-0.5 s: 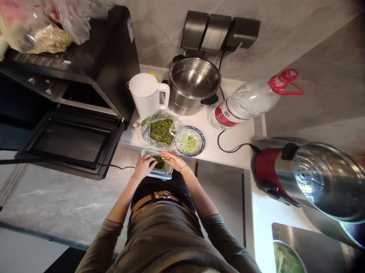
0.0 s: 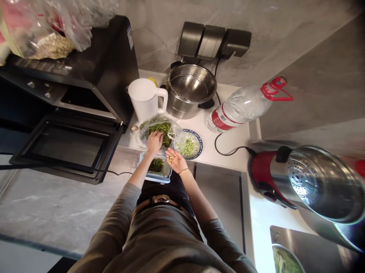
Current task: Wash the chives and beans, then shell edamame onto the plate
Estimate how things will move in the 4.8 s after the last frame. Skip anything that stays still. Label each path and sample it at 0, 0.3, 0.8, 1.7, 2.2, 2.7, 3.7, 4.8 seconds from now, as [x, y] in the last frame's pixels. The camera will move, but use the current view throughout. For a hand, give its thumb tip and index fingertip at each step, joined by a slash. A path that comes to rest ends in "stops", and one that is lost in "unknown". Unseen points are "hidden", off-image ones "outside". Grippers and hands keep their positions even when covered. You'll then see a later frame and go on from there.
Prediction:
left hand: [161, 136]/[163, 134] [165, 129]/[165, 129] [160, 155]/[160, 153] [161, 156]/[162, 160] [164, 152]/[160, 162] [160, 155]/[162, 158] [158, 148]/[163, 151] [155, 153]/[155, 152]
right hand: [173, 151]/[169, 149] [171, 152]/[169, 151] [164, 147]/[161, 151] [165, 149]/[162, 153] [168, 146]/[164, 150] [166, 147]/[163, 151] [161, 150]/[161, 152] [161, 150]/[162, 154]

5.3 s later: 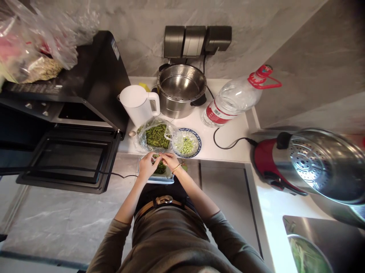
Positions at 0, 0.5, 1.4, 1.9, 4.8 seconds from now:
left hand: [158, 158]/[157, 155] [158, 157]/[159, 159] [158, 157]/[157, 160] [154, 156]/[155, 165] [159, 168]/[159, 168]

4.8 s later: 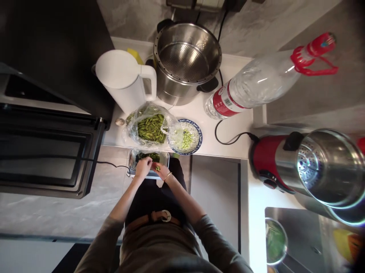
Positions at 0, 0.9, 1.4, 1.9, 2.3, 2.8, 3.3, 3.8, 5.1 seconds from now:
green edamame pod: hidden hidden hidden hidden [153, 146] [157, 154] [157, 156] [157, 158] [152, 156]
left hand: [152, 163]/[152, 163] [145, 138]/[148, 134] [155, 123]/[156, 116] unknown

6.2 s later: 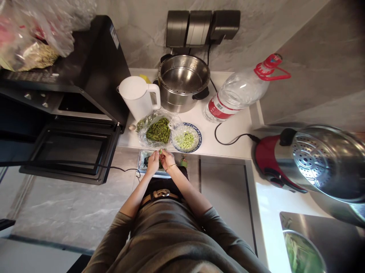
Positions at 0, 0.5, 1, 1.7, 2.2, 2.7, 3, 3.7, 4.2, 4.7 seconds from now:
green edamame pod: [160, 152] [160, 152] [159, 152] [157, 150] [145, 149] hidden hidden hidden hidden hidden
handful of shelled edamame beans: hidden hidden hidden hidden [164, 154] [173, 150] [172, 153] [189, 141] hidden hidden
left hand: [158, 150]/[161, 155] [158, 153]/[158, 153] [156, 151]/[156, 154] [156, 150]/[155, 151] [146, 149]/[147, 151] [167, 157]/[170, 153] [172, 159]/[174, 158] [155, 162]/[159, 160] [163, 135]/[165, 133] [165, 133]/[164, 135]
right hand: [160, 148]/[163, 151] [157, 147]/[160, 149] [155, 148]/[159, 150] [156, 147]/[158, 149] [164, 145]/[157, 145] [178, 142]/[171, 140] [173, 144]/[164, 146] [193, 135]/[188, 133] [180, 136]/[180, 133] [172, 139]/[171, 140]

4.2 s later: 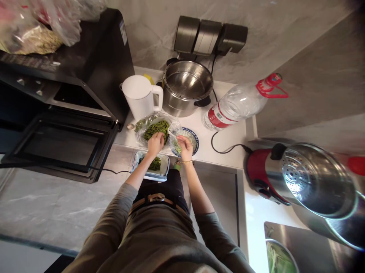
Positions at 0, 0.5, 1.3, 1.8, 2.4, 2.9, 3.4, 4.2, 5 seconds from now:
green edamame pod: hidden hidden [160, 157] [157, 156] [150, 160] [153, 157] [153, 160] [153, 163] hidden
left hand: [161, 137]/[164, 135] [164, 136]/[163, 137] [158, 159]/[160, 162] [156, 160]/[157, 163] [150, 161]/[147, 165] [155, 157]/[156, 153] [155, 161]/[157, 160] [156, 165]/[154, 164] [154, 168]/[152, 172]
right hand: [179, 140]/[179, 137] [170, 143]/[169, 143] [161, 154]/[159, 155] unknown

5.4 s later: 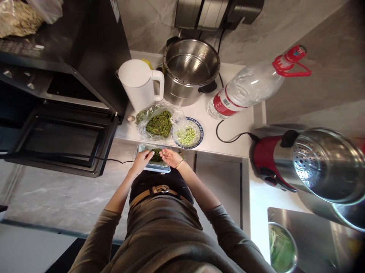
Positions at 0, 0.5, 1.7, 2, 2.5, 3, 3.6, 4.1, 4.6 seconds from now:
handful of shelled edamame beans: [166, 157] [173, 154] [173, 154] [173, 153] [173, 153] [170, 147] hidden hidden hidden
left hand: [154, 153]/[151, 159] [155, 153]/[152, 156] [159, 147]/[160, 149] [167, 127]/[167, 124] [165, 124]/[164, 121] [165, 142]/[165, 139] [162, 148]/[161, 149] [161, 143]/[160, 153] [160, 145]/[158, 151]
right hand: [164, 149]/[164, 150] [175, 143]/[171, 143] [177, 143]/[171, 140] [175, 143]/[172, 142] [174, 145]/[172, 143] [170, 139]/[171, 139] [164, 142]/[165, 143] [163, 141]/[162, 142] [162, 142]/[163, 145]

